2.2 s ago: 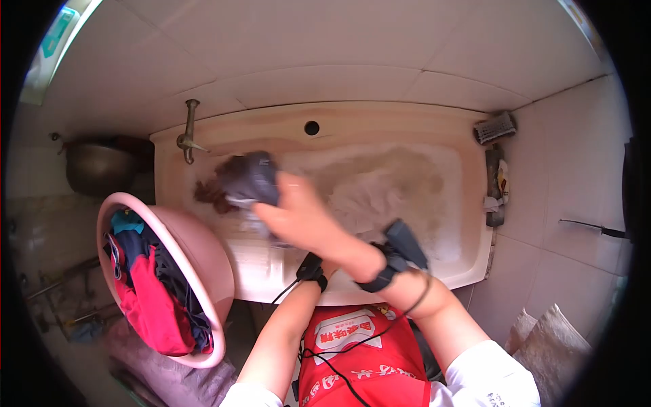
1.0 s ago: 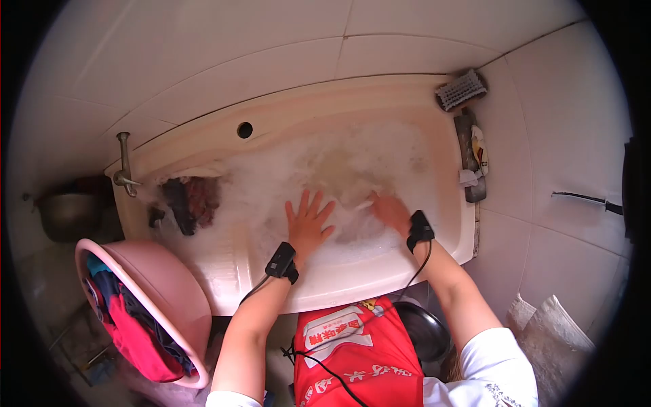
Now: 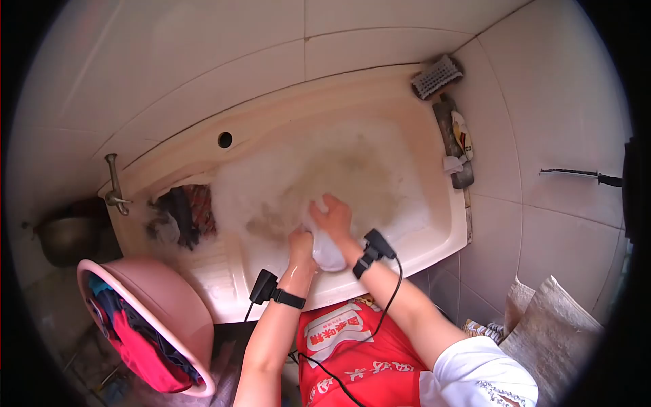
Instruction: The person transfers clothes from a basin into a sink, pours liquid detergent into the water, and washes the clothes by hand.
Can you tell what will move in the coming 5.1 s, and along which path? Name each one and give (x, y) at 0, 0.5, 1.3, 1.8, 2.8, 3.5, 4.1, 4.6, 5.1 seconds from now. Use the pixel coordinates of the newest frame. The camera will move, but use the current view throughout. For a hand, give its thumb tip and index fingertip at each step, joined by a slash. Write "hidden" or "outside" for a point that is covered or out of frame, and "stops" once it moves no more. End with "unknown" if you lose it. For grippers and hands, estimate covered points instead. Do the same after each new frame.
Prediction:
large white garment: (324, 244) (347, 224) (329, 228) (346, 208) (314, 201) (317, 204) (327, 210) (331, 217) (328, 221)
left hand: (311, 225)/(311, 217) (326, 218)/(324, 192) (312, 194)/(325, 190) (313, 219)/(304, 209) (314, 226)/(313, 211) (284, 225)/(285, 214) (291, 230)/(290, 228) (315, 226)/(307, 201) (306, 208)/(313, 207)
right hand: (312, 205)/(320, 205) (365, 196)/(365, 183) (324, 224)/(325, 214) (382, 178)/(385, 180) (361, 197)/(353, 182) (366, 214)/(361, 207) (377, 199)/(379, 193) (365, 200)/(362, 193) (338, 214)/(337, 204)

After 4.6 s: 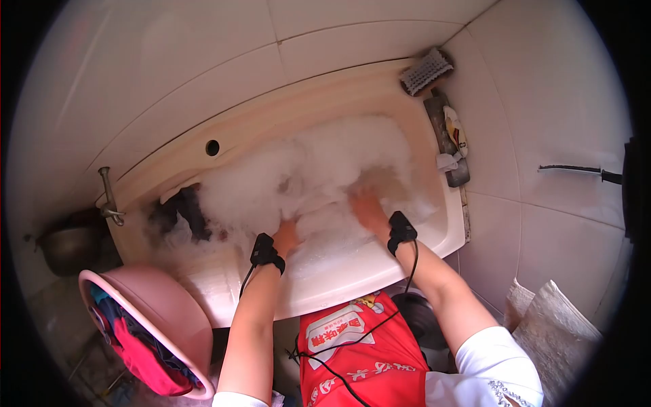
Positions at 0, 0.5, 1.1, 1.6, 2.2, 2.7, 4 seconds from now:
large white garment: (325, 219) (321, 225) (314, 227) (304, 217) (292, 219) (314, 219) (108, 293)
left hand: (308, 229)/(300, 204) (297, 212)/(305, 211) (297, 230)/(295, 232) (282, 226)/(273, 211) (106, 221)/(115, 223) (309, 231)/(304, 199) (133, 258)/(132, 244)
right hand: (359, 202)/(355, 194) (330, 217)/(329, 207) (335, 196)/(340, 187) (348, 215)/(345, 206) (341, 220)/(337, 199) (350, 222)/(345, 199) (179, 272)/(166, 219)

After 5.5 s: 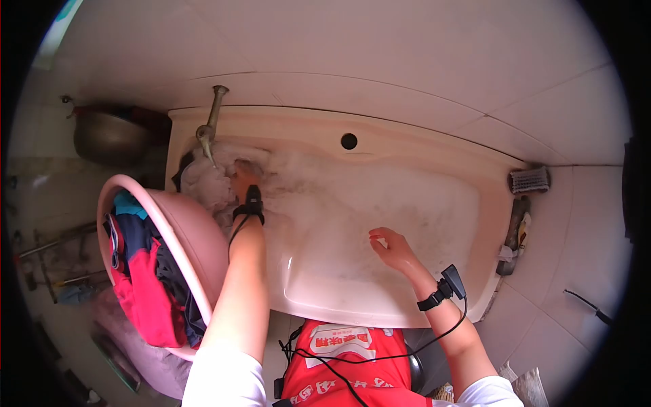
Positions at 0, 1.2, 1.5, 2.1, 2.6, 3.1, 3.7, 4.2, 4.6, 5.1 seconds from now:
large white garment: (214, 181) (187, 233) stops
small pale lilac garment: hidden (102, 292) (102, 292) (102, 292) (102, 292) (108, 328) (313, 290) stops
pale patterned garment with aqua trim: hidden hidden hidden hidden (91, 342) (91, 342) (91, 342) (91, 342) (137, 274) (50, 310)
red and navy garment: (145, 288) (145, 288) (145, 288) (158, 307) (171, 357) (161, 364) (171, 296) (169, 356) stops
purple garment: hidden hidden hidden hidden (112, 255) (112, 255) (113, 248) (122, 320) (134, 311) (127, 318)
black garment: hidden hidden hidden hidden (88, 246) (88, 246) (88, 246) (88, 246) (88, 246) (72, 295)
left hand: (247, 173)/(243, 164) (199, 352)/(187, 340) (140, 369)/(124, 353) (149, 298)/(108, 268) (168, 380)/(165, 374) (161, 388)/(125, 360) (121, 268)/(115, 257) (130, 341)/(114, 320) (144, 266)/(141, 264) (72, 321)/(66, 306)
right hand: (373, 240)/(372, 232) (283, 224)/(282, 207) (216, 169)/(225, 159) (151, 199)/(144, 171) (115, 228)/(104, 202) (85, 336)/(80, 310) (324, 348)/(338, 330) (176, 340)/(125, 317) (176, 333)/(128, 312) (157, 325)/(118, 318)

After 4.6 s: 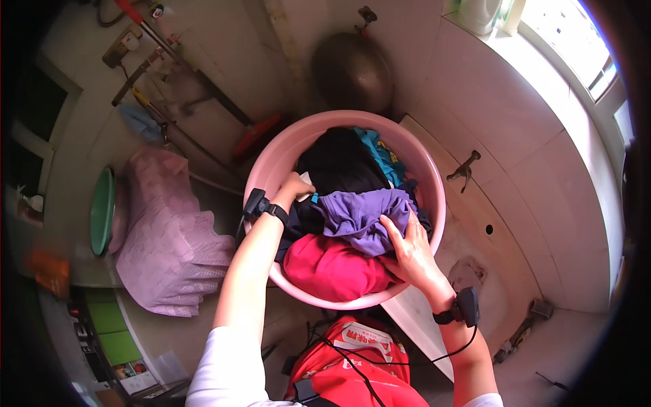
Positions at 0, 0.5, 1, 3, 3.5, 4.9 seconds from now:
teal shirt with yellow print: (381, 155) (381, 155) (327, 181) (499, 291) (513, 291) (513, 291)
pale patterned garment with aqua trim: (305, 185) (282, 116) (349, 246) (274, 179) (551, 317) (449, 293)
purple garment: (366, 217) (359, 217) (390, 229) (358, 216) stops
black garment: (341, 161) (333, 149) hidden (313, 205) stops
left hand: (313, 186)/(299, 180) (292, 156)/(297, 140) (321, 260)/(326, 233) (231, 170)/(232, 157) (507, 376)/(525, 371) (429, 284)/(433, 275)
right hand: (390, 256)/(383, 216) (388, 242)/(376, 213) (408, 250)/(406, 237) (525, 311)/(540, 292) (499, 325)/(520, 306) (456, 291)/(459, 286)

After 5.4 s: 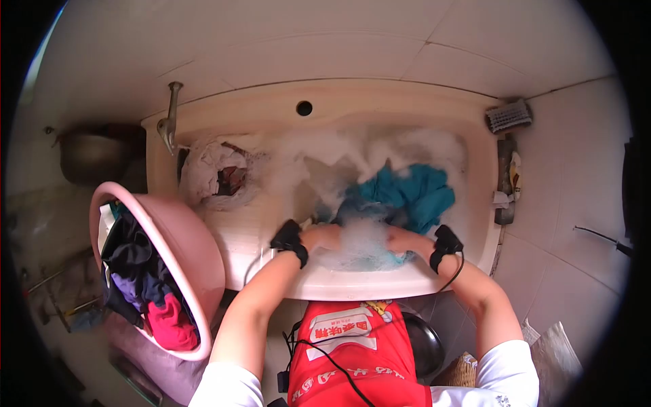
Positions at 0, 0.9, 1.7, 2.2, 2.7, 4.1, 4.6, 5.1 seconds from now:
teal shirt with yellow print: (397, 198) (349, 188) (393, 185) (406, 187) (394, 197) (403, 189) (466, 207) (434, 199)
pale patterned garment with aqua trim: (361, 239) (298, 166) (321, 156) stops
left hand: (333, 242)/(329, 237) (305, 192)/(305, 182) (345, 181)/(345, 173) (337, 188)/(332, 175) (359, 212)/(359, 195) (355, 218)/(351, 216) (388, 206)/(399, 212) (381, 219)/(376, 216)
right hand: (380, 241)/(377, 231) (352, 186)/(345, 167) (408, 214)/(414, 199) (414, 199)/(420, 179) (416, 217)/(416, 209) (414, 218)/(416, 206) (395, 223)/(398, 209) (419, 196)/(425, 197)

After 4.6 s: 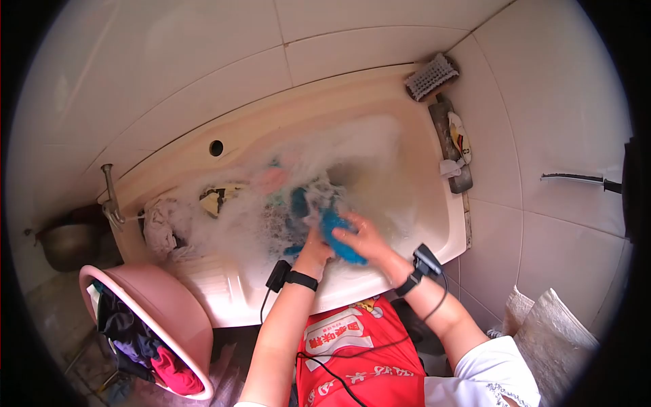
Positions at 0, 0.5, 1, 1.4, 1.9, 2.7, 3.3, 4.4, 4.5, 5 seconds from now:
teal shirt with yellow print: (334, 226) (337, 208) (317, 217) (329, 214) (333, 206) (340, 223) (282, 253) (316, 226) (316, 226) (296, 236)
left hand: (328, 213)/(344, 214) (330, 225)/(327, 223) (329, 218)/(332, 224) (319, 217)/(332, 210) (326, 221)/(310, 222) (343, 244)/(340, 235) (303, 297)/(317, 277) (333, 245)/(326, 210) (323, 244)/(319, 212) (246, 207)/(251, 201)
right hand: (332, 230)/(334, 215) (361, 191)/(368, 190) (352, 201)/(351, 197) (327, 216)/(338, 218) (375, 211)/(376, 199) (354, 207)/(361, 199) (340, 204)/(341, 215) (354, 218)/(325, 190) (351, 221)/(329, 192) (344, 237)/(348, 224)

